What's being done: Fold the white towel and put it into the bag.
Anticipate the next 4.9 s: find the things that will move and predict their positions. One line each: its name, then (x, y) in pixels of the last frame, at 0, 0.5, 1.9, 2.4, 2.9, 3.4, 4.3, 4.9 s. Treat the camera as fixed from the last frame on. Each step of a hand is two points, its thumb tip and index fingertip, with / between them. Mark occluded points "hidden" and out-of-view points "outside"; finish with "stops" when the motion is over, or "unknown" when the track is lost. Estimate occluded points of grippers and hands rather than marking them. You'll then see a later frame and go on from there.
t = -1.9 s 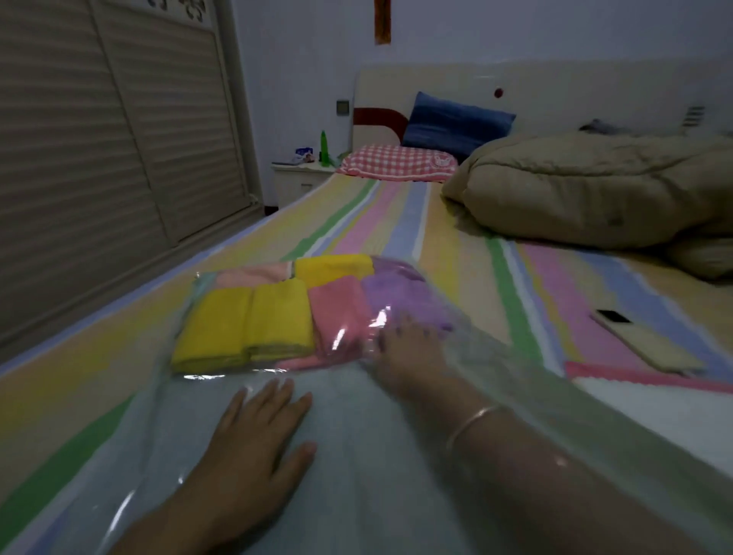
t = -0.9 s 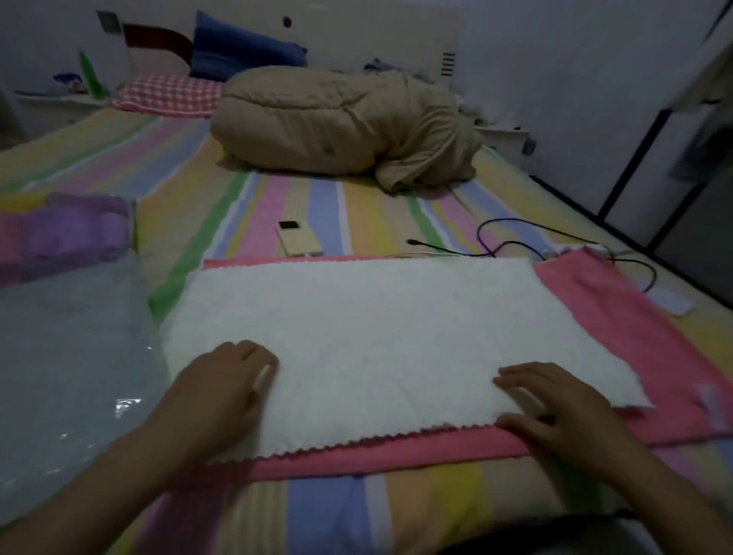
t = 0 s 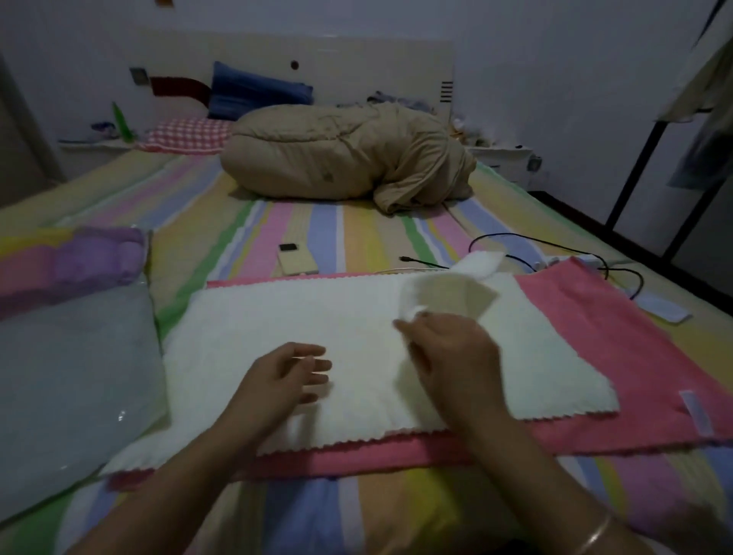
white towel: (344, 355) (304, 374) (264, 370) (259, 356) (259, 356) (274, 340) (293, 311) (298, 308)
left hand: (309, 359)/(325, 355) (276, 365)/(252, 335) (138, 380)/(124, 366) (280, 398)/(294, 371) (329, 453)/(325, 389) (195, 434)/(220, 394) (213, 274)/(205, 280) (274, 284)/(270, 269)
right hand: (418, 340)/(404, 325) (351, 328)/(316, 302) (219, 290)/(225, 283) (390, 361)/(369, 335) (386, 399)/(364, 385) (390, 353)/(373, 353) (381, 267)/(380, 278) (358, 302)/(376, 315)

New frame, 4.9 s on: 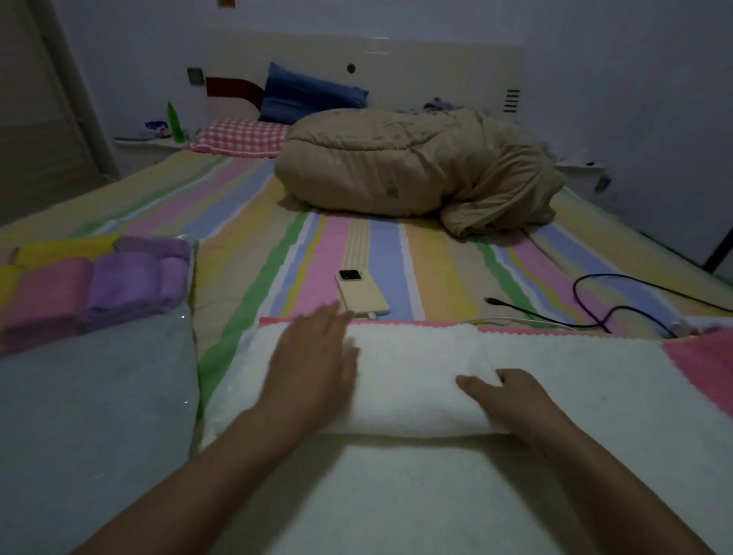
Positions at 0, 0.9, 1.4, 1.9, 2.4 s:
white towel: (384, 380) (413, 396) (351, 389) (216, 447) outside
clear plastic storage bag: (92, 395) (92, 395) (92, 395) (92, 395) outside
left hand: (353, 345)/(344, 317) (366, 366)/(386, 353) (314, 368)/(301, 397) (224, 389)/(248, 399) outside
right hand: (458, 373)/(476, 388) (448, 380)/(470, 350) (328, 463)/(310, 405) (275, 509)/(271, 398) outside

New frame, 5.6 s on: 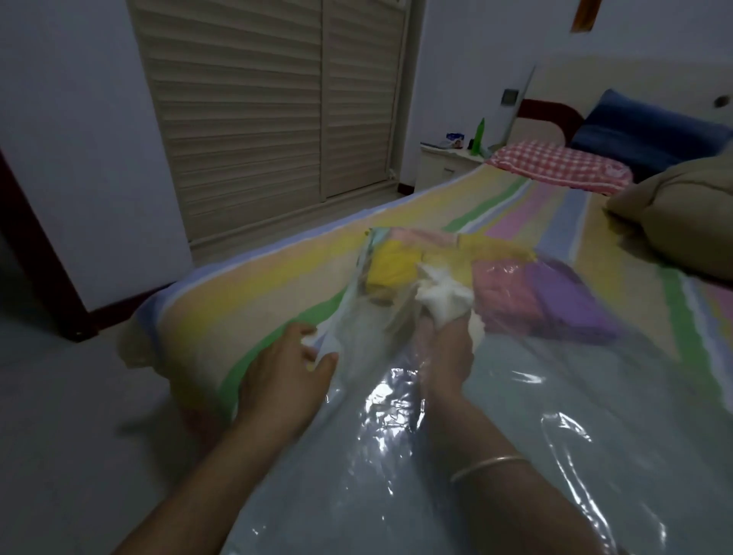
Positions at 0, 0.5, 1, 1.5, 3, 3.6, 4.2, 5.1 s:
white towel: hidden (396, 324) (398, 326) (428, 325) stops
white towel: (727, 460) (727, 460) (727, 460) (727, 460) outside outside outside outside
clear plastic storage bag: (470, 400) (472, 391) (473, 395) (501, 426) stops
left hand: (331, 345)/(320, 328) (314, 330)/(328, 353) (333, 365)/(334, 379) outside outside outside outside outside

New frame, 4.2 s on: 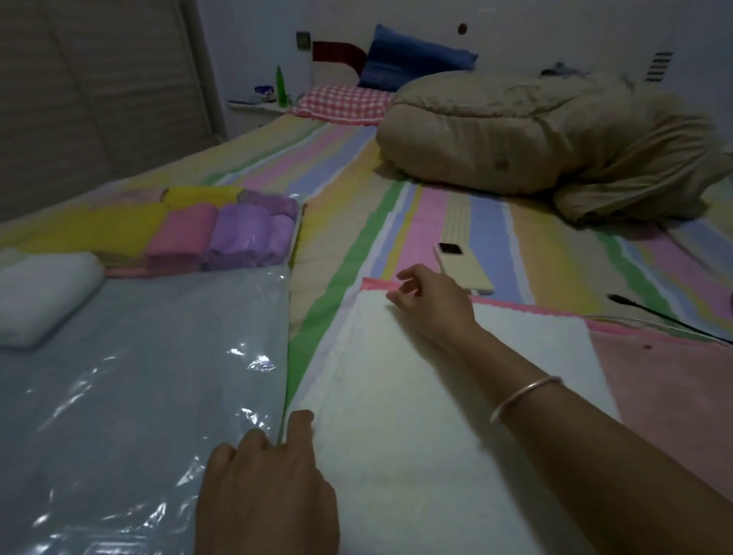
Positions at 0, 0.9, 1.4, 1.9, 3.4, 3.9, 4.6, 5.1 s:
white towel: (447, 429) (439, 438) (465, 450) (471, 447) (471, 349) (463, 342) (394, 319) (358, 270)
left hand: (319, 536)/(309, 460) (274, 498)/(263, 474) outside/(517, 548) outside/(509, 548) (400, 283)/(405, 255) (465, 331)/(456, 301) (329, 313)/(335, 301) (321, 267)/(354, 347)
right hand: (388, 290)/(399, 274) (396, 310)/(391, 288) outside/(633, 509) outside/(641, 549) (579, 325)/(594, 359) (548, 350)/(551, 352) (347, 363)/(348, 331) (382, 304)/(374, 263)

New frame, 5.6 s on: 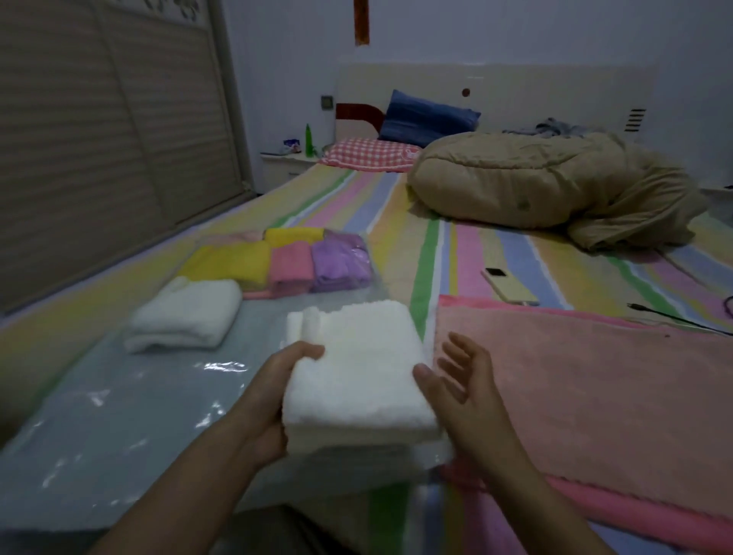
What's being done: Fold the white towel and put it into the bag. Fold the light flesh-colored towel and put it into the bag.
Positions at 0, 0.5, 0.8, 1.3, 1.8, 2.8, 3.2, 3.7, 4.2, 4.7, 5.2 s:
white towel: (357, 375) (269, 434) (299, 413) (359, 413) (279, 464) (279, 316) (283, 311) stops
light flesh-colored towel: (596, 400) (596, 400) (596, 400) (596, 400) (596, 400) (596, 400) (596, 400) (596, 400) (596, 400) (596, 400) (662, 411)
clear plastic storage bag: (223, 366) (223, 366) (223, 366) (247, 362) (247, 360) (260, 360) (264, 360) (260, 357) (263, 370) (315, 352) (315, 352)
left hand: (329, 356)/(352, 358) (261, 418)/(263, 399) (211, 372)/(301, 393) (239, 498)/(242, 469) (238, 370)/(241, 377) (179, 333)/(198, 341) (182, 341)/(193, 345) (147, 345)/(167, 346) (205, 342)/(222, 343) (549, 421)/(546, 412) (523, 446)/(531, 428)
right hand: (416, 360)/(444, 328) (282, 439)/(269, 409) (222, 467)/(303, 397) (345, 445)/(352, 399) (274, 481)/(283, 435) (284, 287)/(298, 295) (228, 298)/(251, 293) (164, 314)/(168, 291) (216, 367)/(242, 358) (615, 462)/(600, 451) (714, 519)/(690, 486)

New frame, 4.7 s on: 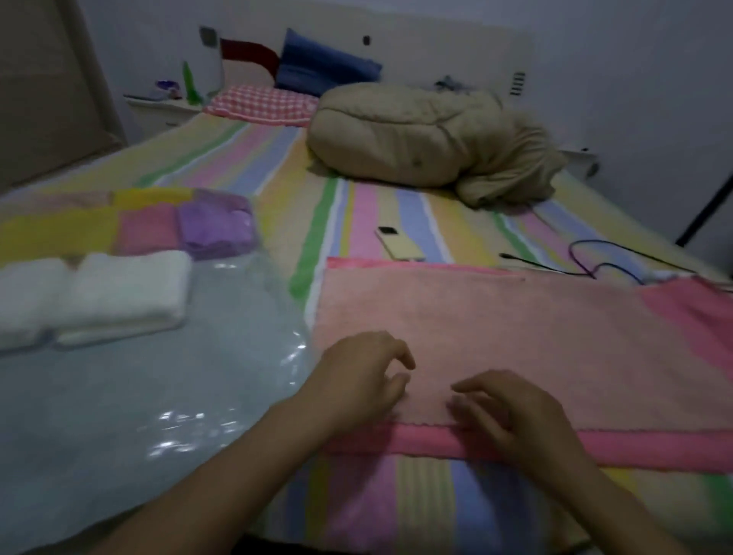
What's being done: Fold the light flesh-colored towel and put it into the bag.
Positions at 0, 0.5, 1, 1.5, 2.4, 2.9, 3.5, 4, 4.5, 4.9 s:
light flesh-colored towel: (504, 343) (523, 348) (519, 354) (512, 352) (438, 353) (437, 360) (435, 355) (414, 352) (407, 354) (423, 352)
left hand: (408, 377)/(409, 367) (388, 403)/(399, 383) (334, 410)/(353, 385) (335, 417)/(357, 389) (389, 348)/(356, 345) (384, 377)/(367, 350) (387, 391)/(371, 348) (340, 383)/(330, 350) (319, 393)/(318, 359) (335, 393)/(339, 333)
right hand: (463, 405)/(453, 396) (541, 432)/(526, 409) (698, 422)/(687, 410) (683, 411)/(685, 386) (449, 289)/(430, 279) (395, 269)/(423, 266) (394, 249)/(395, 239) (368, 244)/(344, 230) (348, 265)/(329, 250) (415, 305)/(405, 291)

